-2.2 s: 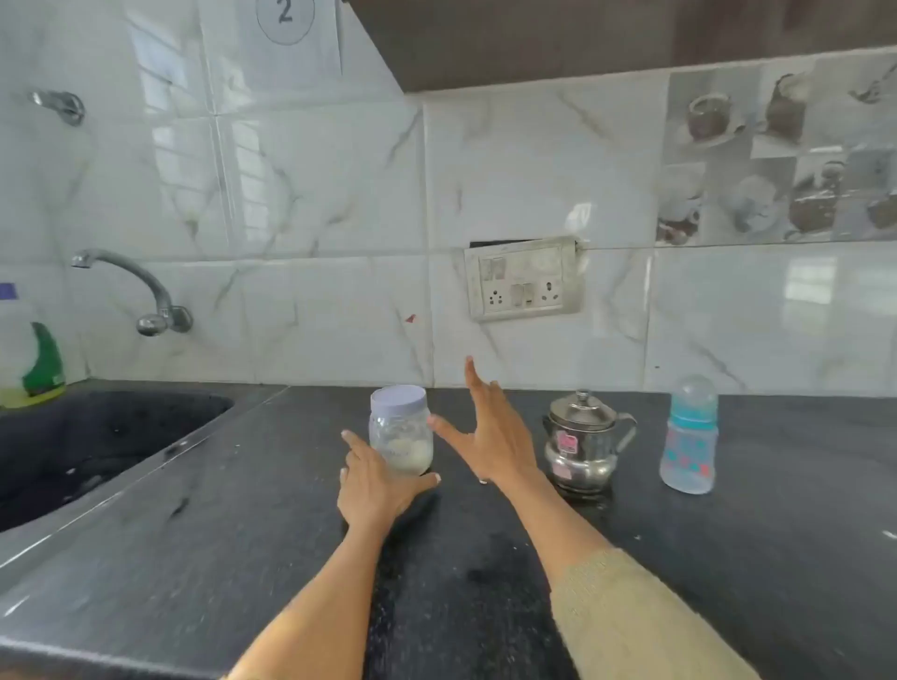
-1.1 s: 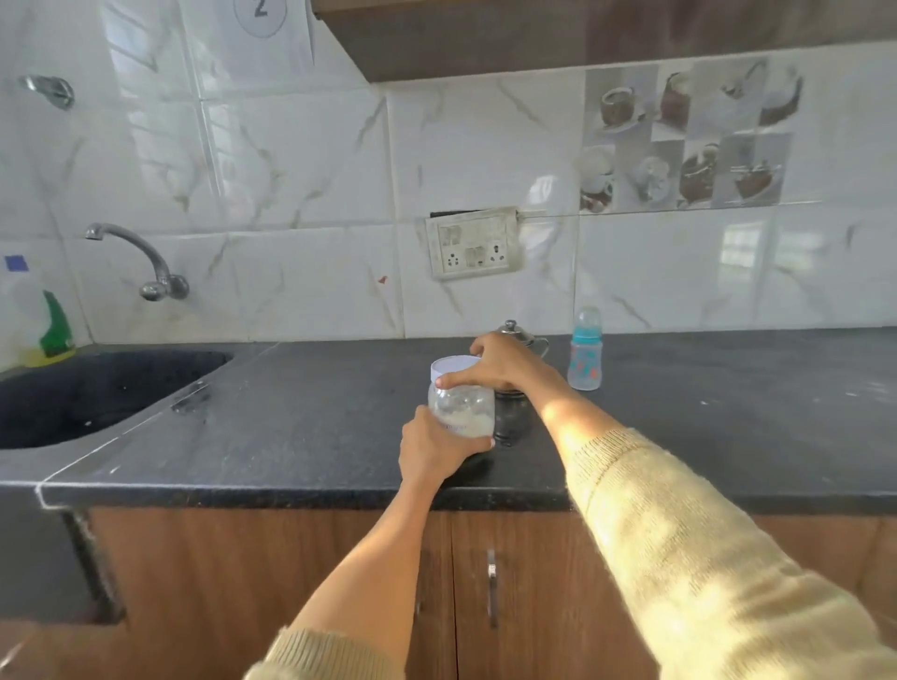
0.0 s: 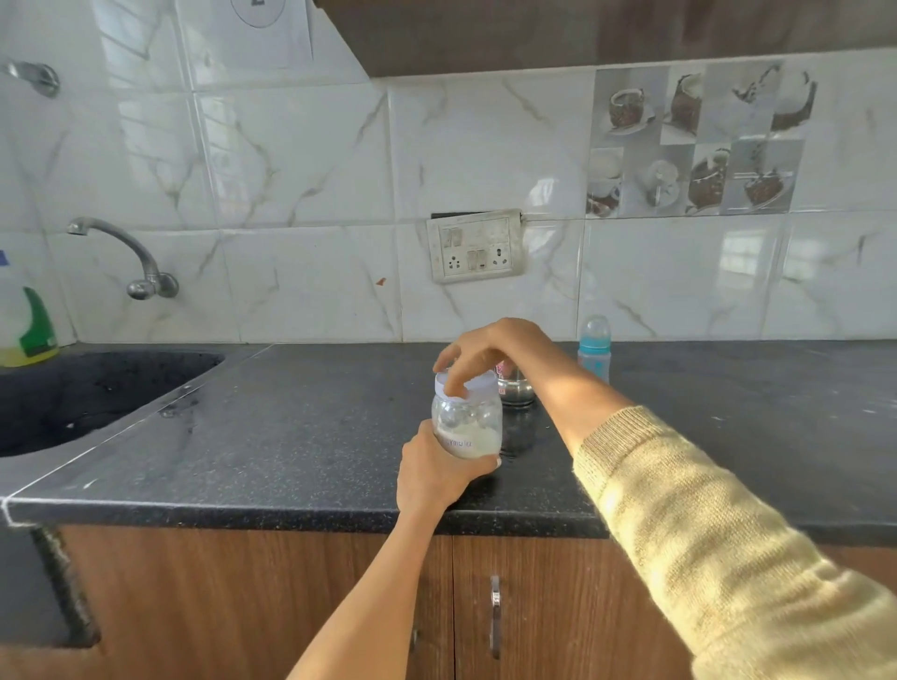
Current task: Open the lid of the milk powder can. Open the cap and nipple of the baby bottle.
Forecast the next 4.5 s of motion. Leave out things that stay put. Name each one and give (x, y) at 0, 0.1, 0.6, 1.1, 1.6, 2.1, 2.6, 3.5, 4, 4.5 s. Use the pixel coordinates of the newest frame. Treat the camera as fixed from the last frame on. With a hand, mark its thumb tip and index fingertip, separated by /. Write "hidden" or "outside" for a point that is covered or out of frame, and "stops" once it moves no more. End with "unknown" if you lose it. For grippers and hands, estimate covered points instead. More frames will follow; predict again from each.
clear jar of milk powder: (467, 419) (467, 419) (468, 420) (468, 421) (468, 421) (417, 403) (380, 383) stops
lavender jar lid: (465, 380) (466, 380) (467, 381) (470, 381) (459, 374) (478, 381) (406, 438) (394, 451) stops
left hand: (501, 457)/(447, 424) (500, 457)/(447, 425) (501, 458)/(447, 425) (501, 457)/(445, 424) (499, 460)/(445, 428) (453, 441)/(404, 425) (403, 416)/(372, 403) (455, 373)/(374, 350) (581, 386)/(540, 364) (603, 379)/(582, 366)
right hand: (451, 401)/(442, 381) (423, 392)/(442, 374) (428, 396)/(435, 367) (435, 397)/(446, 361) (475, 393)/(427, 374) (472, 394)/(463, 353) (412, 464)/(426, 427) (469, 430)/(483, 403) (573, 391)/(607, 364) (589, 390)/(604, 362)

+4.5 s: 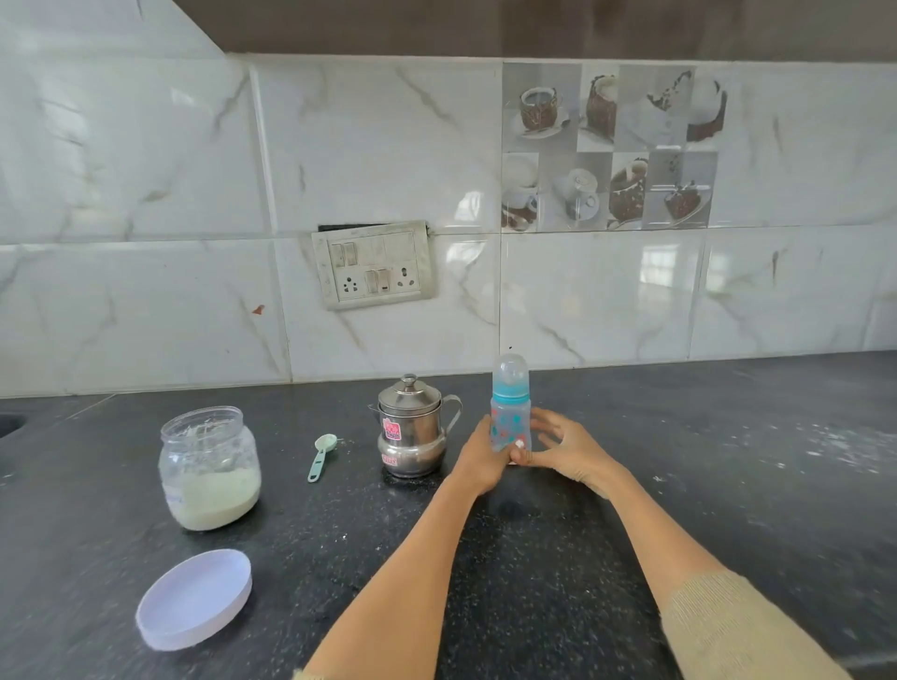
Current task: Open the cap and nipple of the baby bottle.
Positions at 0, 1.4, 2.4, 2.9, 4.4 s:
patterned baby bottle: (510, 429) (365, 562) (368, 553) stops
clear bottle cap: (510, 372) (363, 455) (365, 451) (360, 445) (471, 513)
bottle nipple with blue ring: (510, 391) (364, 492) (369, 482) (368, 485) (367, 474)
left hand: (522, 436)/(499, 416) (396, 564)/(349, 521) (393, 558)/(354, 483) stops
right hand: (506, 451)/(525, 407) (349, 535)/(373, 490) (335, 460)/(338, 434) (336, 459)/(326, 438) (448, 438)/(466, 436)

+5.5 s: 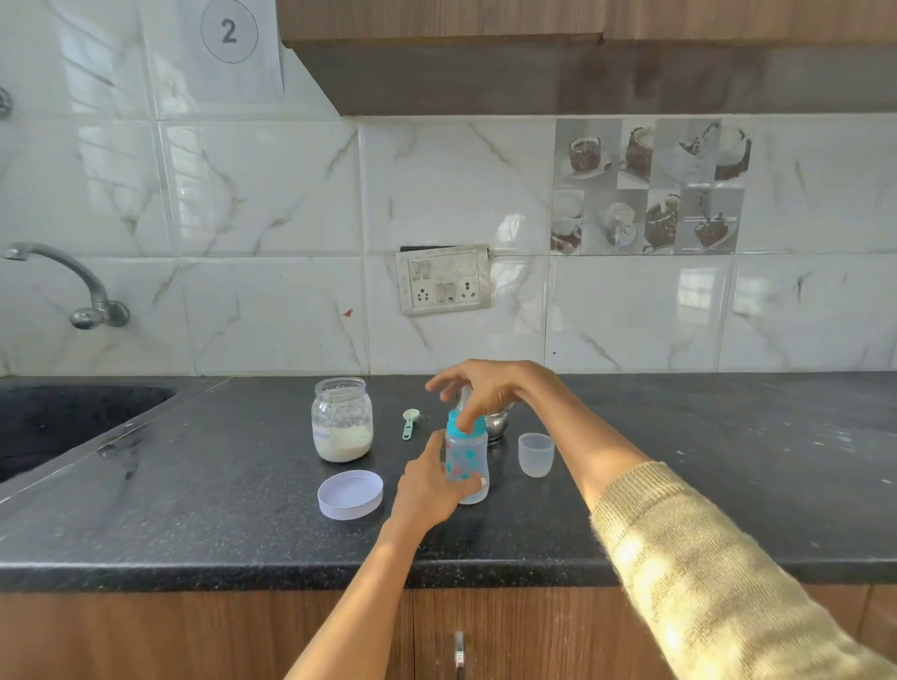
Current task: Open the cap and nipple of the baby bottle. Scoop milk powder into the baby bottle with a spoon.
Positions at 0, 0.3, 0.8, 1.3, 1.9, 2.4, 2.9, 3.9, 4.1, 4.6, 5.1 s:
bottle nipple with blue ring: (465, 421) (466, 419) (466, 421) (468, 422) (468, 420) (462, 405) (555, 437) (556, 498) stops
left hand: (483, 477)/(454, 437) (483, 477)/(451, 435) (483, 477)/(450, 436) (483, 479)/(447, 439) (483, 497)/(449, 448) (484, 481)/(453, 452) (483, 480)/(453, 455) (484, 483)/(453, 453) (490, 483)/(439, 452) (398, 425)/(350, 410) (374, 429)/(300, 412)
right hand: (458, 428)/(431, 393) (442, 404)/(477, 395) (458, 418)/(447, 400) (449, 426)/(424, 400) (449, 423)/(453, 407) (455, 413)/(447, 389) (553, 447)/(539, 423) (532, 472)/(524, 432) (497, 448)/(492, 412) (414, 376)/(402, 366) (396, 419)/(408, 404)

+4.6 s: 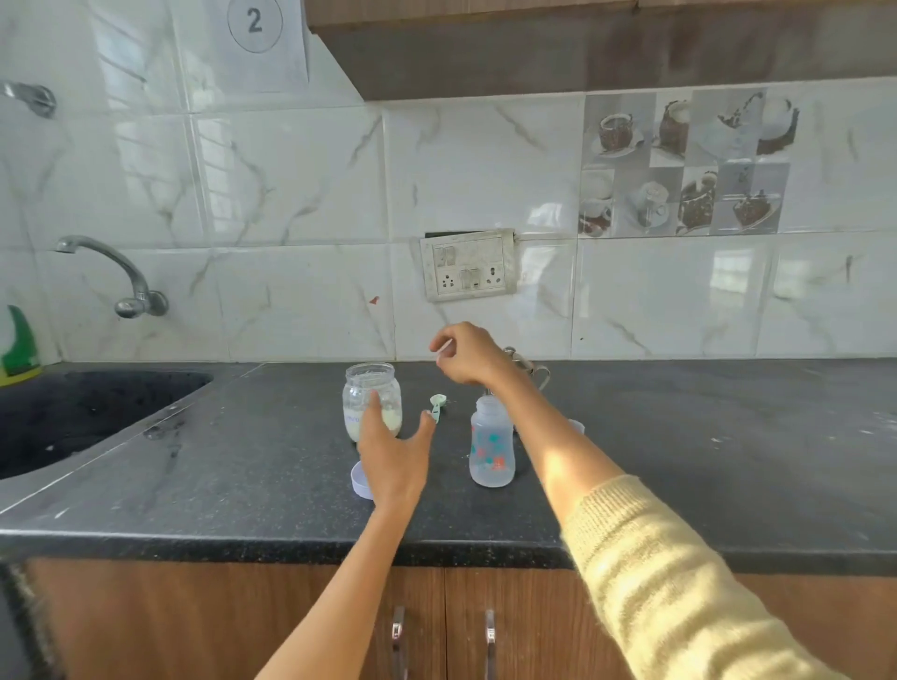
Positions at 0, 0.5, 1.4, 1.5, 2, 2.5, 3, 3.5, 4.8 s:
clear jar of milk powder: (371, 400) (372, 400) (389, 389) (395, 385) (434, 409) (444, 430) (438, 427) (438, 425) (420, 431)
small mint green scoop: (437, 407) (432, 393) (424, 370) (422, 343) (456, 369) (449, 379) (441, 389) (451, 384) (512, 395)
left hand: (428, 409)/(380, 393) (403, 413)/(331, 396) (421, 401)/(375, 387) (426, 398)/(380, 382) (471, 425)/(419, 407) (484, 453)/(431, 431) (481, 446)/(417, 422) (479, 440)/(417, 419) (461, 443)/(397, 432)
right hand: (443, 361)/(431, 350) (424, 404)/(435, 389) (432, 364)/(437, 371) (436, 337)/(440, 350) (462, 353)/(480, 357) (455, 386)/(467, 377) (446, 377)/(457, 384) (475, 380)/(485, 388) (540, 386)/(544, 395)

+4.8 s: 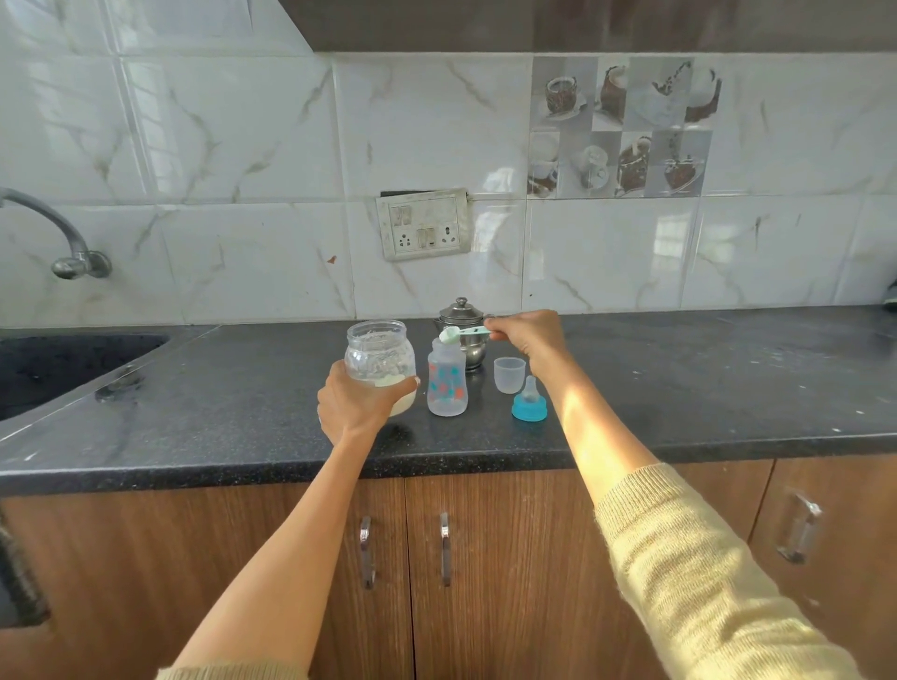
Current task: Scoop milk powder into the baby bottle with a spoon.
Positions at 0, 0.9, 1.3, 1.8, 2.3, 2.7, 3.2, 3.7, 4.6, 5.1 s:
clear jar of milk powder: (380, 366) (383, 369) (382, 369) (379, 368) (377, 366) (377, 357) (374, 355) (378, 352) (326, 329) (340, 341)
small mint green scoop: (461, 332) (451, 336) (452, 338) (451, 337) (451, 337) (460, 319) (466, 329) (451, 295) (368, 318) (392, 340)
left hand: (416, 373)/(359, 368) (419, 377)/(357, 369) (418, 377)/(357, 368) (415, 377)/(355, 369) (414, 374)/(356, 365) (413, 365)/(357, 359) (410, 364)/(353, 356) (415, 359)/(357, 352) (359, 333)/(312, 335) (368, 344)/(325, 342)
right hand: (486, 323)/(489, 331) (462, 333)/(468, 335) (463, 330)/(469, 333) (458, 334)/(467, 339) (454, 339)/(464, 343) (470, 311)/(471, 317) (485, 336)/(489, 346) (470, 302)/(478, 311) (367, 330)/(366, 330) (399, 354)/(388, 355)

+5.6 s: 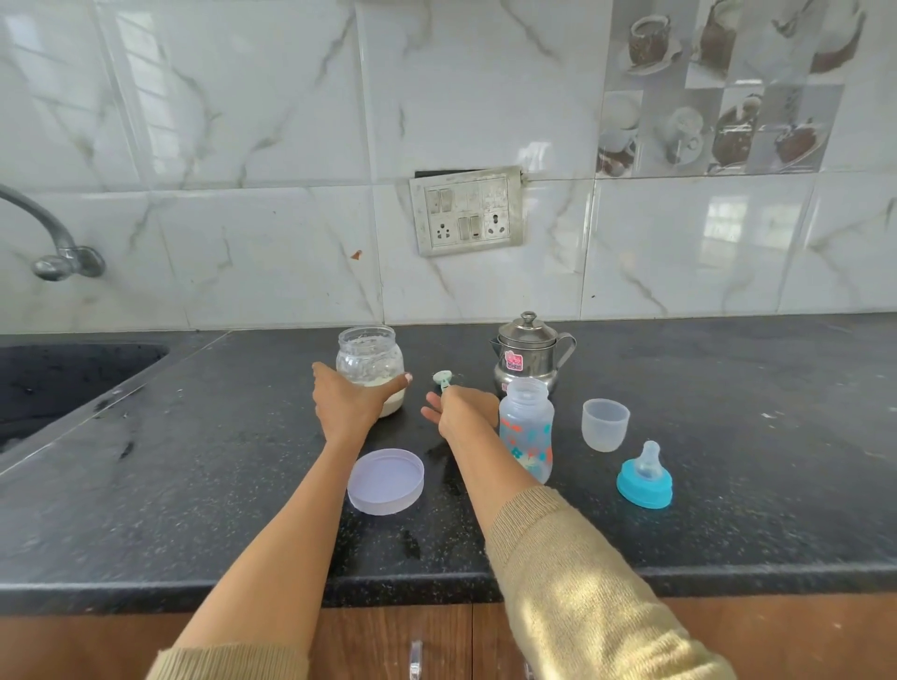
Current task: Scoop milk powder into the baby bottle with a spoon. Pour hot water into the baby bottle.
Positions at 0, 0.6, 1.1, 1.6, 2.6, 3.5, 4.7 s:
small steel kettle: (527, 355) (527, 355) (527, 355) (527, 355) (539, 362) (611, 347) (611, 376)
left hand: (412, 373)/(340, 372) (462, 326)/(355, 302) (570, 425)/(467, 382) (551, 453)/(503, 418) (550, 455)/(505, 415) (559, 462)/(507, 425) (556, 462)/(505, 427)
right hand: (459, 392)/(453, 397) (484, 338)/(483, 337) (593, 339)/(598, 336) (577, 328)/(568, 333) (557, 332)/(548, 342) (624, 299)/(636, 309) (585, 312)/(596, 322)

